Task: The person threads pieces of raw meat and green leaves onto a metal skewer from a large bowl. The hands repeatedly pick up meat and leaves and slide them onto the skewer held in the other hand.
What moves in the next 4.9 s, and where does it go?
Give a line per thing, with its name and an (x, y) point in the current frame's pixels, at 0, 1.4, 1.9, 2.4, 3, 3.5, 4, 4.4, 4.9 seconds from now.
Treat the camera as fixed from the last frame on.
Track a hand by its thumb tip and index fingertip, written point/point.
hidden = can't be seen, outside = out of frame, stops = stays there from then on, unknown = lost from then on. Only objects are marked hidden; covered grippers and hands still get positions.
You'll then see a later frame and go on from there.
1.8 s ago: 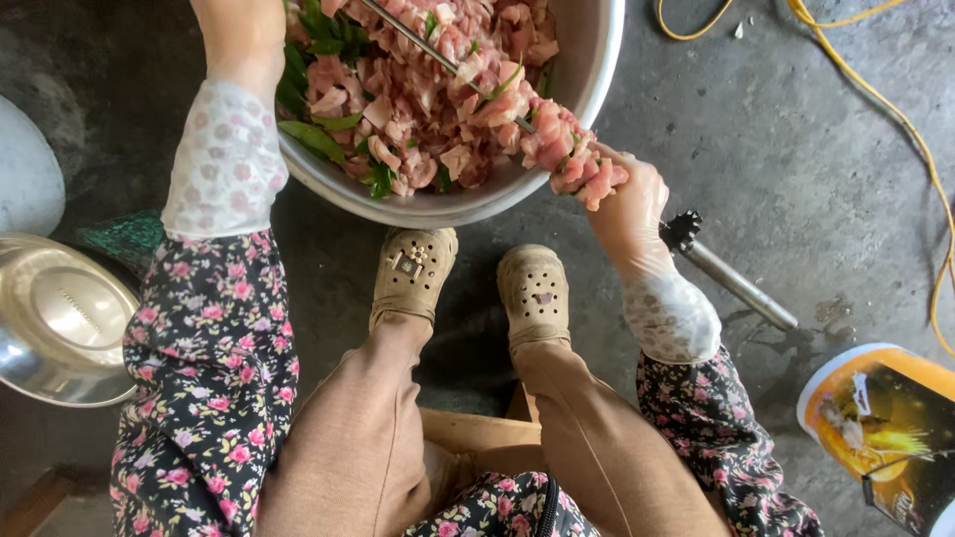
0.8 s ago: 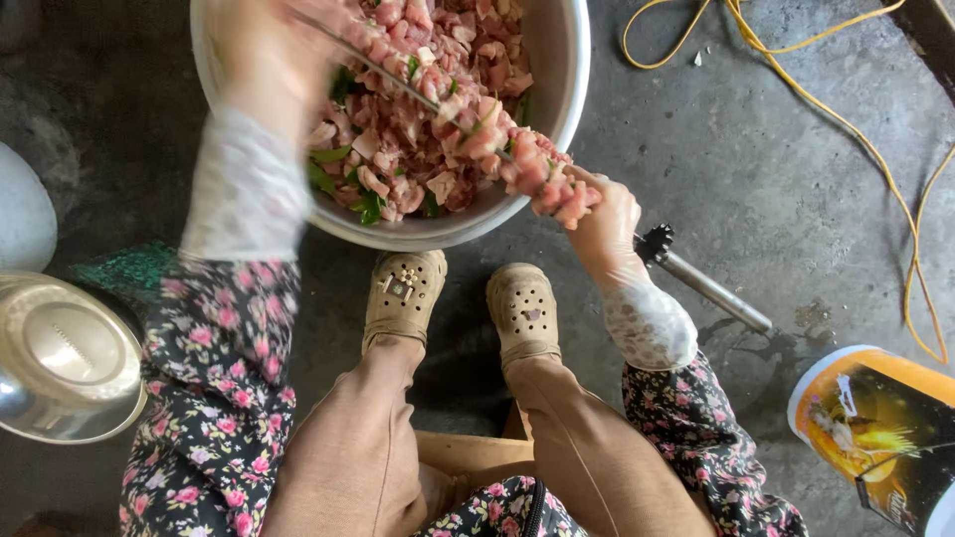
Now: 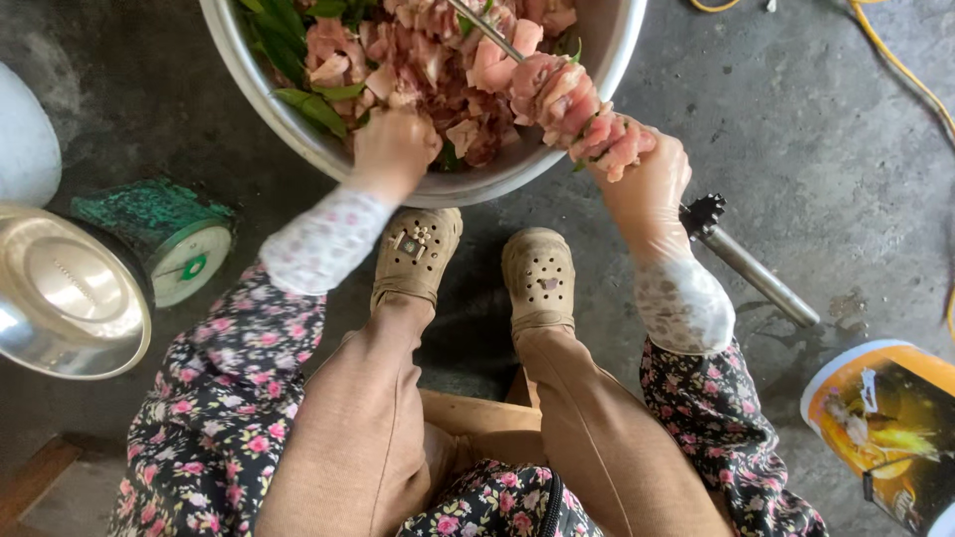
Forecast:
raw meat chunk: hidden outside outside outside outside outside outside (493, 25) (502, 44)
left hand: (422, 140)/(423, 142) outside unknown
right hand: (585, 143)/(607, 128) (585, 147)/(610, 124) (584, 147)/(607, 121) (590, 147)/(609, 120) (603, 146)/(604, 120) (602, 146)/(601, 121) (605, 136)/(603, 117) stops

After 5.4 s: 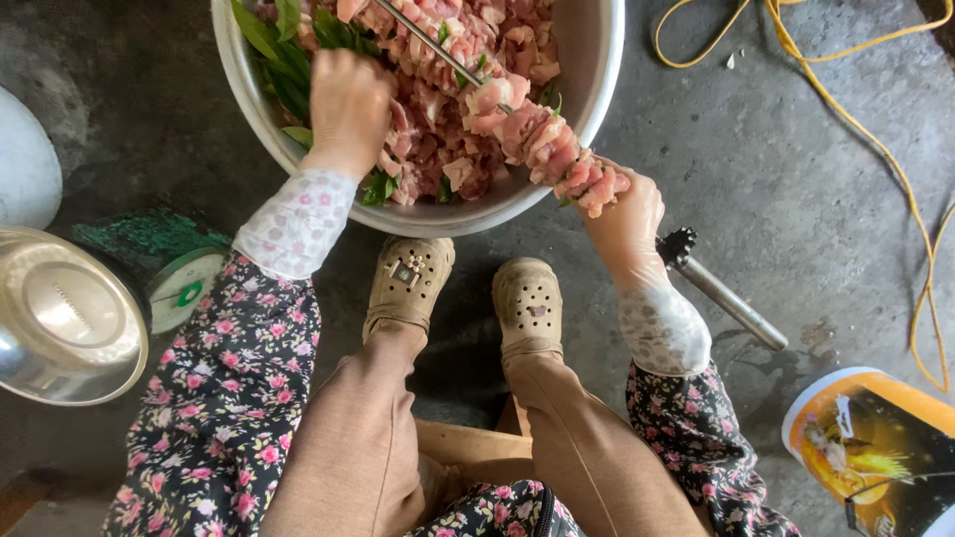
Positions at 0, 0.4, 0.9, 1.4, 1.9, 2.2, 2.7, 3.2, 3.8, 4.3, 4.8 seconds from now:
raw meat strip: (384, 82) (340, 21) outside (405, 37) (501, 106) (503, 106) (505, 109) (505, 105) (505, 106) (503, 107) (501, 88)
green leaf: hidden hidden hidden hidden (261, 35) (266, 30) outside outside outside outside (447, 39)
left hand: (382, 104)/(379, 99) (338, 20)/(344, 19) outside unknown

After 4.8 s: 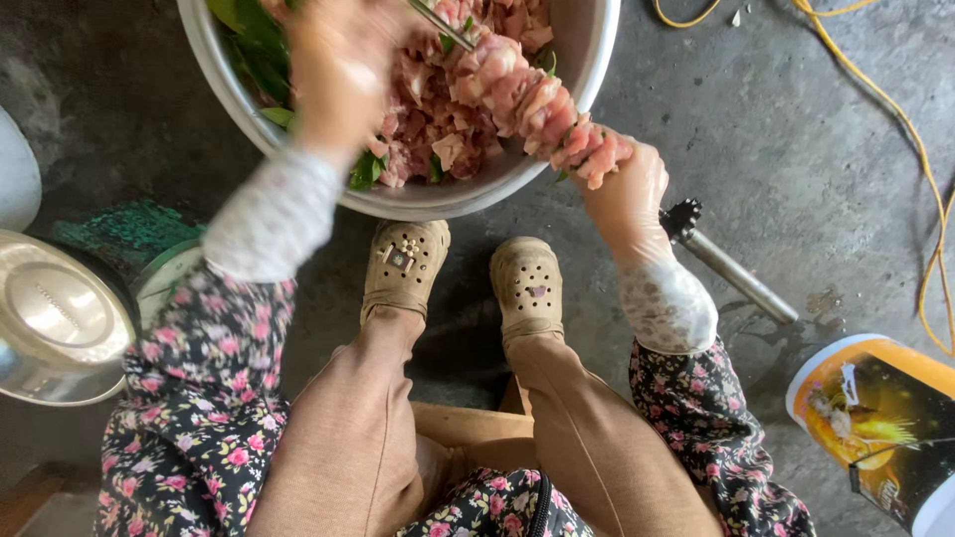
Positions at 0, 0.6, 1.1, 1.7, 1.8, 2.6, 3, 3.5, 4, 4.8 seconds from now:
green leaf: (422, 9) (469, 60) (465, 57) (474, 66) (476, 66) (476, 54) (472, 60) (478, 60) (480, 62) (485, 65)
pale fatty meat piece: hidden hidden (372, 47) outside outside (474, 31) (471, 34) (475, 36) (482, 40) (487, 42)
raw meat piece: hidden hidden hidden hidden hidden hidden (401, 113) (395, 74) outside outside
left hand: (435, 37)/(438, 28) (438, 124)/(427, 112) (361, 69)/(357, 54) outside outside (457, 150)/(466, 146) (403, 121)/(389, 98) (391, 80)/(388, 85) outside outside

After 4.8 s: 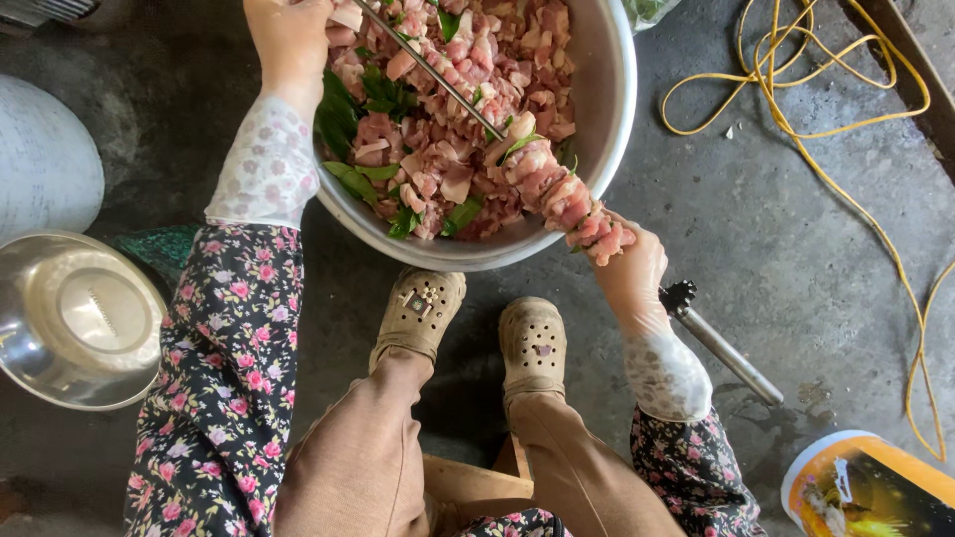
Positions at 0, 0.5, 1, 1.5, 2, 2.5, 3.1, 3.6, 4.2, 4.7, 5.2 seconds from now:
raw meat piece: (343, 21) (344, 27) (425, 85) (495, 135) hidden hidden hidden hidden hidden hidden hidden
raw meat piece: hidden hidden hidden hidden (419, 120) (424, 153) (424, 159) (391, 90) (326, 18) (343, 18) (460, 94)

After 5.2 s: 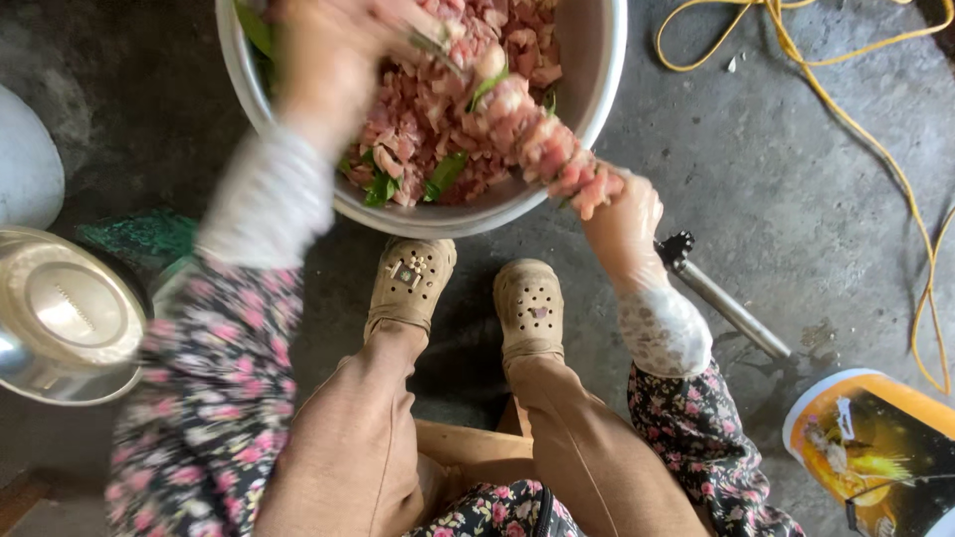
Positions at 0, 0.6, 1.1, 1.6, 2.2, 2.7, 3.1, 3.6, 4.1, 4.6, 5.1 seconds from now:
raw meat piece: (418, 33) (453, 76) hidden hidden hidden hidden hidden hidden hidden hidden hidden
green leaf: (443, 176) (370, 67) outside outside (444, 58) (443, 65) (449, 62) (448, 66) stops
long raw meat strip: hidden hidden hidden hidden (389, 99) (356, 74) (291, 8) outside outside outside outside
left hand: (382, 2)/outside (428, 152)/(428, 149) outside unknown

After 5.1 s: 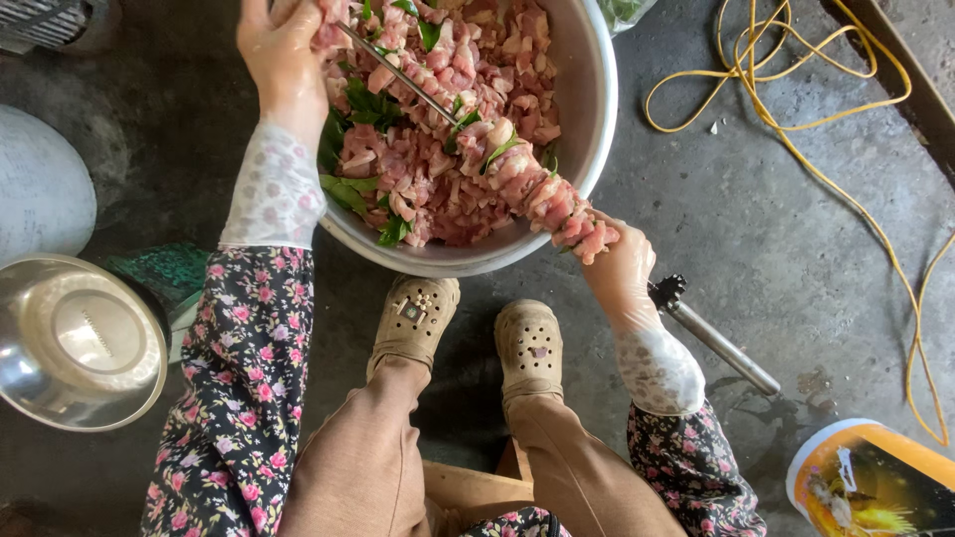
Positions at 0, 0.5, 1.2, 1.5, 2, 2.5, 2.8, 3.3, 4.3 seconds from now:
pale fatty meat piece: (500, 133) (502, 116) (497, 121) (502, 119) (505, 124) (506, 125) (514, 117) (512, 124) (506, 126)
long raw meat strip: (331, 30) (469, 113) (450, 115) (457, 114) (462, 113) (462, 117) hidden hidden hidden
raw meat chunk: hidden hidden (454, 216) (408, 131) (323, 39) (328, 53) (482, 105) (473, 108) (465, 111)
left hand: outside (448, 129)/(468, 94) (450, 215)/(446, 212) (406, 139)/(414, 137) (323, 19)/(319, 25) (303, 12)/(295, 16) (446, 116)/(450, 95) (344, 109)/(355, 102) (374, 129)/(367, 120)

